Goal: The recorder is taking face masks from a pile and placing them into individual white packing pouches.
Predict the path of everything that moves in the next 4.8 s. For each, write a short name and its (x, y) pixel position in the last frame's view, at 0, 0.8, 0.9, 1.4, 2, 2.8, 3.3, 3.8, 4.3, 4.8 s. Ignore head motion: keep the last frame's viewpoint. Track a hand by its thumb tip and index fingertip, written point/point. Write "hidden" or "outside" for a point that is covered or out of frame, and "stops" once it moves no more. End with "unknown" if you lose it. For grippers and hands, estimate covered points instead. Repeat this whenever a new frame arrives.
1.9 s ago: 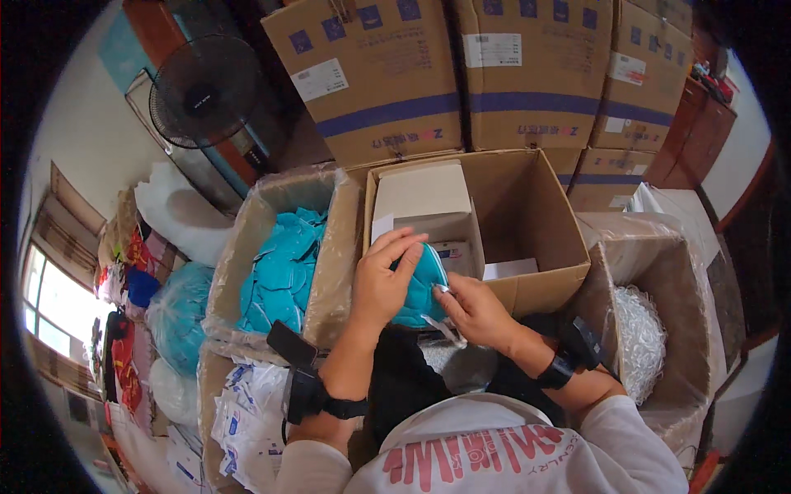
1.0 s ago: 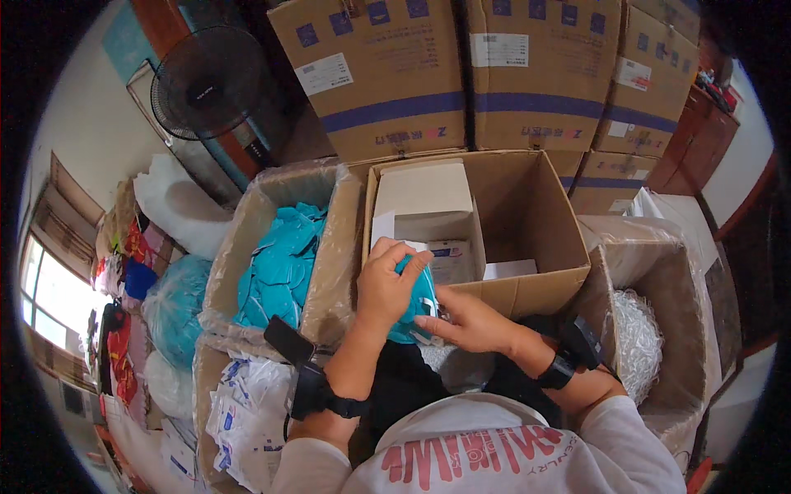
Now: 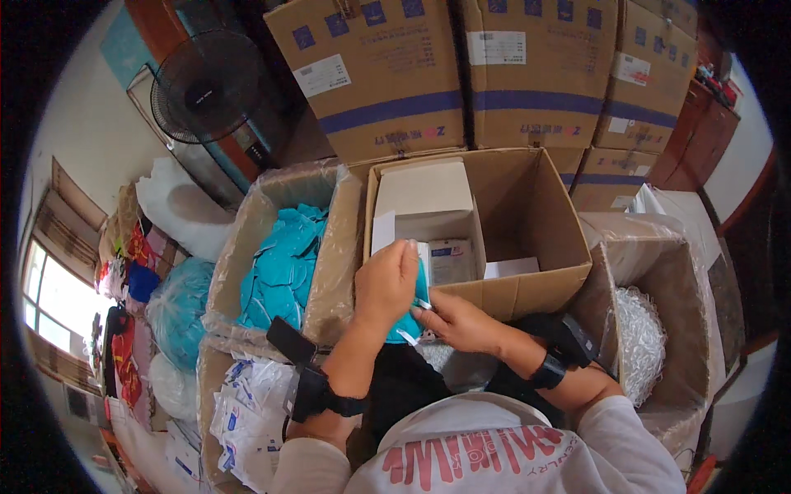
stack of teal face masks: (409, 309) (361, 349) (373, 376) (412, 330) (425, 391) (438, 388) (427, 393) (389, 250) (366, 233) (325, 229)
left hand: (411, 246)/(403, 256) (402, 331)/(391, 319) (417, 372)/(405, 361) (410, 302)/(419, 303) (413, 343)/(431, 352) (448, 389)/(439, 385) (443, 387)/(443, 382) (371, 167)/(390, 179) (349, 141)/(366, 153) (299, 155)/(315, 164)
right hand: (420, 313)/(414, 305) (481, 287)/(489, 305) (476, 296)/(481, 315) (438, 340)/(432, 339) (438, 367)/(433, 368) (455, 393)/(458, 393) (571, 354)/(571, 363) (476, 231)/(454, 253) (430, 295)/(409, 290) (443, 291)/(439, 313)

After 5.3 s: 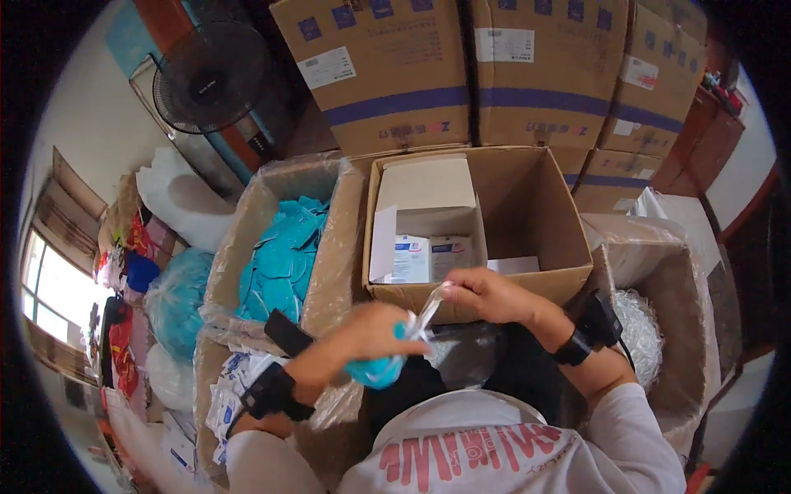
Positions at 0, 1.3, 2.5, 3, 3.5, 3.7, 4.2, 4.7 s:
stack of teal face masks: (377, 363) (420, 403) (402, 349) (418, 359) (376, 261) (402, 267) (403, 269) (426, 254)
bunch of white elastic straps: hidden hidden hidden hidden (458, 400) (481, 266) (468, 353) (371, 316)
left hand: (422, 338)/(414, 329) (446, 381)/(449, 376) (409, 307)/(410, 308) (406, 282)/(419, 295) (349, 215)/(359, 230) (363, 205)/(381, 225) (362, 218)/(375, 229) (404, 198)/(415, 223)
right hand: (447, 293)/(450, 302) (563, 351)/(561, 363) (426, 344)/(430, 345) (409, 331)/(418, 337) (437, 335)/(445, 330) (488, 216)/(474, 239) (440, 301)/(436, 306) (384, 321)/(387, 339)

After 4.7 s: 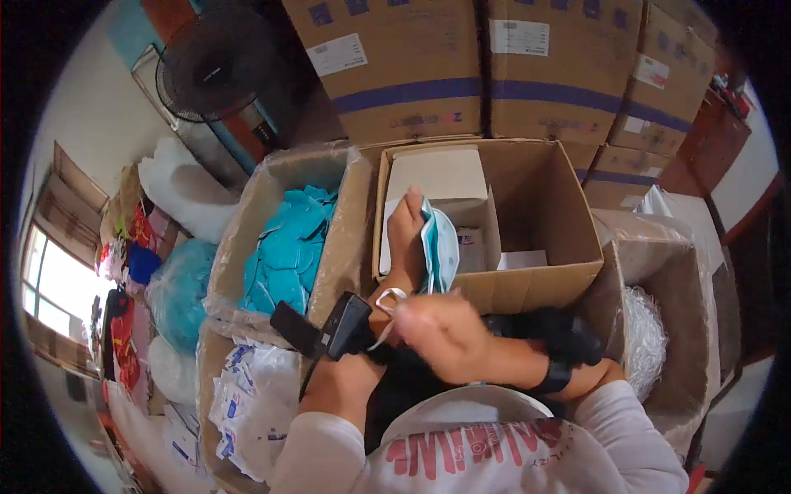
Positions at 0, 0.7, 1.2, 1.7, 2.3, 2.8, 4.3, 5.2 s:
stack of teal face masks: (438, 247) (272, 196) hidden hidden hidden hidden hidden hidden
stack of white printed pouches: (471, 248) (471, 248) (471, 248) (461, 261) (459, 246) (442, 214) (418, 384) (417, 332)
left hand: (416, 189)/(426, 214) (242, 172)/(240, 177) (461, 236)/(462, 238) (447, 258)/(434, 266) (443, 238)/(435, 240) (406, 206)/(410, 195) (440, 336)/(440, 345) (394, 284)/(399, 286)
right hand: (403, 318)/(404, 337) (690, 300)/(695, 299) (577, 293)/(578, 289) (563, 304)/(559, 307) (561, 299)/(556, 301) (504, 249)/(495, 240) (447, 353)/(457, 342) (442, 313)/(448, 305)

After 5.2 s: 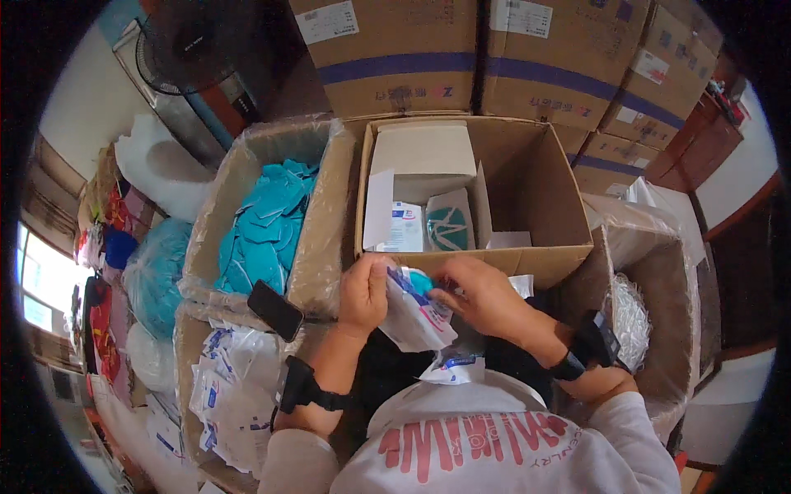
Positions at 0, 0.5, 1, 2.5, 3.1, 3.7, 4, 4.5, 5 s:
stack of white printed pouches: (414, 314) (405, 310) (387, 297) (229, 391) hidden hidden hidden hidden hidden
stack of teal face masks: (419, 283) (444, 234) (445, 336) (436, 191) (490, 232) (440, 258) (432, 264) (409, 273) (399, 268)
left hand: (383, 261)/(388, 263) (374, 262)/(376, 260) (358, 266)/(362, 265) (184, 383)/(182, 385) (355, 239)/(363, 231) (428, 281)/(424, 257) (422, 264)/(424, 262) (402, 260)/(402, 236) (382, 251)/(388, 236)
right hand: (436, 292)/(442, 284) (493, 203)/(478, 208) (424, 306)/(414, 291) (470, 164)/(459, 172) (533, 196)/(500, 201) (490, 235)/(472, 241) (483, 258)/(485, 253) (447, 294)/(449, 285) (486, 261)/(480, 230)

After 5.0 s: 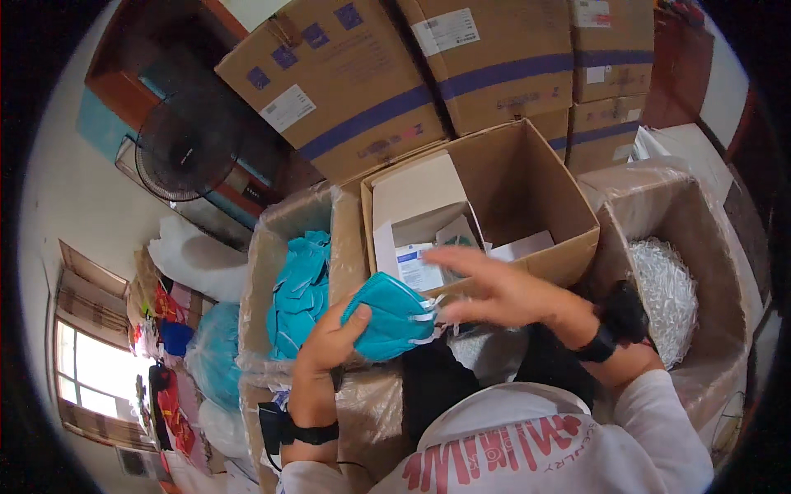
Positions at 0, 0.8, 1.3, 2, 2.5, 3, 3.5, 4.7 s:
stack of teal face masks: (389, 316) (389, 324) (344, 329) (421, 370) (455, 376) (464, 407) hidden (367, 314)
left hand: (366, 308)/(377, 291) (372, 257)/(382, 273) (334, 273)/(341, 281) (438, 327)/(441, 310) (459, 351)/(466, 336) (484, 404)/(482, 409) (474, 394)/(471, 403) (328, 251)/(334, 269)
right hand: (448, 297)/(439, 270) (461, 324)/(459, 336) (483, 310)/(486, 321) (441, 337)/(448, 333) (449, 339)/(452, 332) (490, 404)/(489, 398) (558, 407)/(559, 411) (429, 348)/(418, 358)

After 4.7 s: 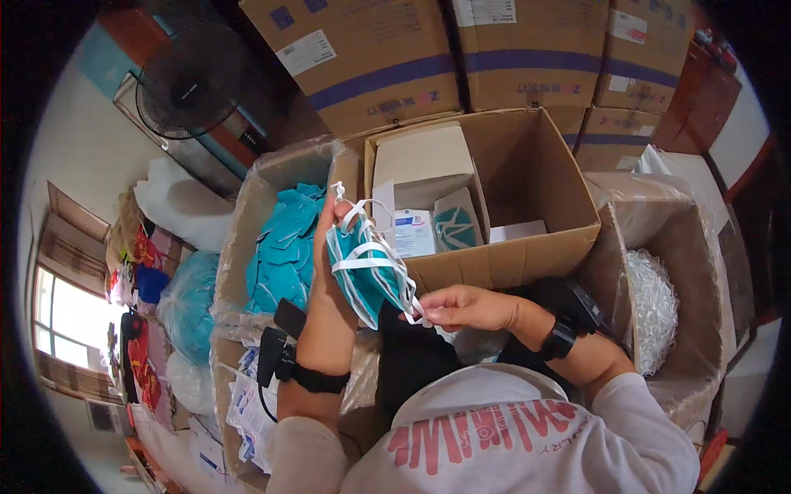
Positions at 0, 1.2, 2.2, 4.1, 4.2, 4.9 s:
stack of teal face masks: (366, 268) (335, 294) (400, 341) (414, 339) (417, 344) (411, 346)
left hand: (332, 196)/(338, 214) (344, 260)/(335, 247) (413, 306)/(416, 311) (422, 301)/(420, 296) (428, 304)/(428, 299) (424, 310)/(427, 317)
right hand: (428, 312)/(412, 323) (432, 286)/(433, 292) (440, 277)/(429, 294) (433, 295)/(428, 301) (430, 297)/(425, 303) (439, 299)/(435, 303)

